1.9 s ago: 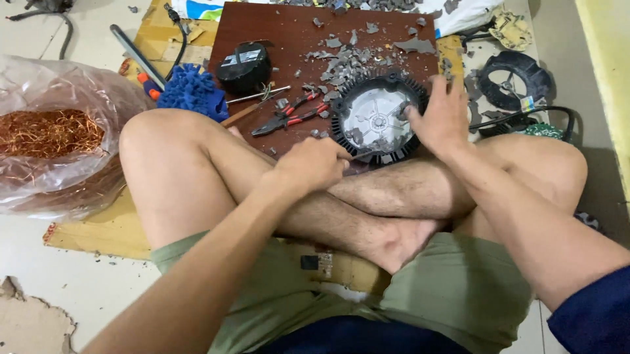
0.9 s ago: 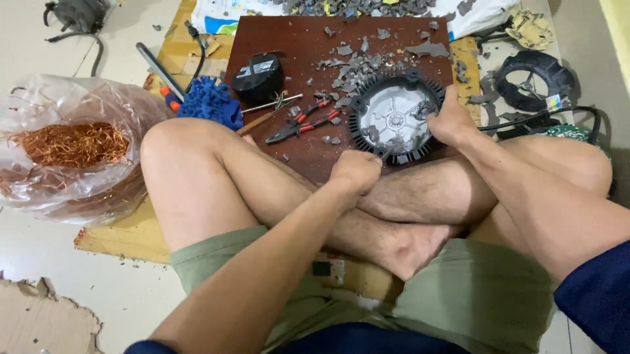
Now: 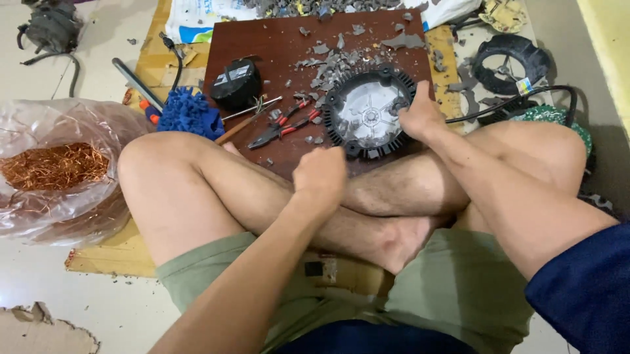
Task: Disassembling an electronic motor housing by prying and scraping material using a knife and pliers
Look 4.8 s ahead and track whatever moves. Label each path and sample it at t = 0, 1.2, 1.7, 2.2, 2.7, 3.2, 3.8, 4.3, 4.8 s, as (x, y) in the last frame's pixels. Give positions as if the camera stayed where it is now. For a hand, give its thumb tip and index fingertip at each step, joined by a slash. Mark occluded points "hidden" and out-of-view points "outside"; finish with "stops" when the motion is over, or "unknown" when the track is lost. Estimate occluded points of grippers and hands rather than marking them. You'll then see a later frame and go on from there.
thin metal scraping tool: hidden (337, 136) (348, 161) (352, 157) (355, 153) (353, 166) (365, 164) (373, 148) (368, 158)
left hand: (334, 163)/(336, 163) (338, 144)/(333, 155) (345, 165)/(349, 161) (351, 166)/(345, 162) (346, 160)/(350, 162) (349, 172)/(354, 169) (351, 188)/(361, 179) (366, 163)/(369, 162) (360, 165)/(368, 161)
right hand: (404, 106)/(416, 85) (399, 104)/(401, 75) (408, 102)/(410, 77) (402, 106)/(409, 79) (401, 105)/(406, 78) (401, 102)/(405, 76) (401, 105)/(404, 79) (396, 95)/(403, 80) (396, 87)/(403, 82)

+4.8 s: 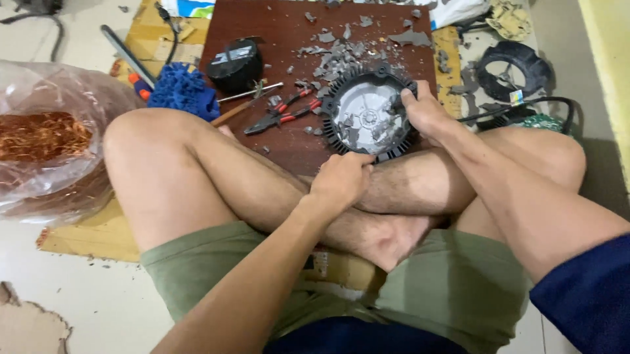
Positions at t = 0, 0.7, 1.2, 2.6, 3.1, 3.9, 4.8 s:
round black finned motor housing: (368, 115) (368, 111) (375, 114) (381, 91) (378, 89) (368, 94) (375, 92)
thin metal scraping tool: (376, 159) (371, 142) (327, 128) (365, 146) (363, 144) (356, 142) (364, 146)
left hand: (368, 167)/(376, 162) (368, 158)/(373, 158) (316, 142)/(322, 136) (356, 162)/(361, 157) (354, 159)/(363, 156) (342, 162)/(342, 165) (350, 169)/(361, 161)
right hand: (407, 88)/(413, 84) (406, 83)/(409, 84) (403, 95)/(416, 94) (414, 96)/(428, 69) (412, 96)/(427, 67) (407, 102)/(422, 69) (409, 97)/(423, 63)

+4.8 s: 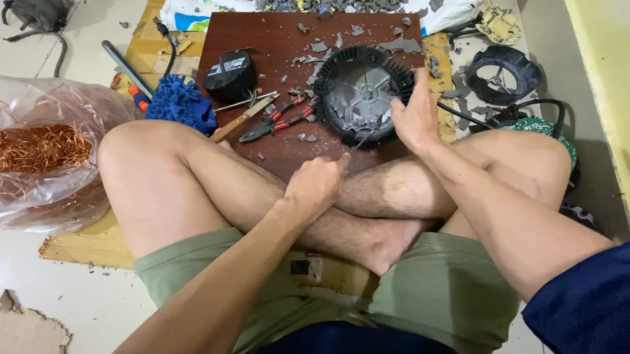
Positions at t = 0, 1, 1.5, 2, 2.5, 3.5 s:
round black finned motor housing: (363, 96) (359, 100) (366, 97) (366, 100) (369, 96) (382, 70)
thin metal scraping tool: (353, 149) (365, 151) (372, 151) (349, 154) (361, 152) (320, 135)
left hand: (340, 172)/(351, 164) (354, 167)/(357, 163) (360, 163)/(363, 159) (346, 164)/(350, 162) (351, 168)/(352, 164) (314, 155)/(316, 145)
right hand: (396, 101)/(410, 68) (394, 104)/(409, 73) (398, 101)/(413, 78) (399, 101)/(415, 76) (400, 100)/(414, 78) (411, 86)/(430, 50)

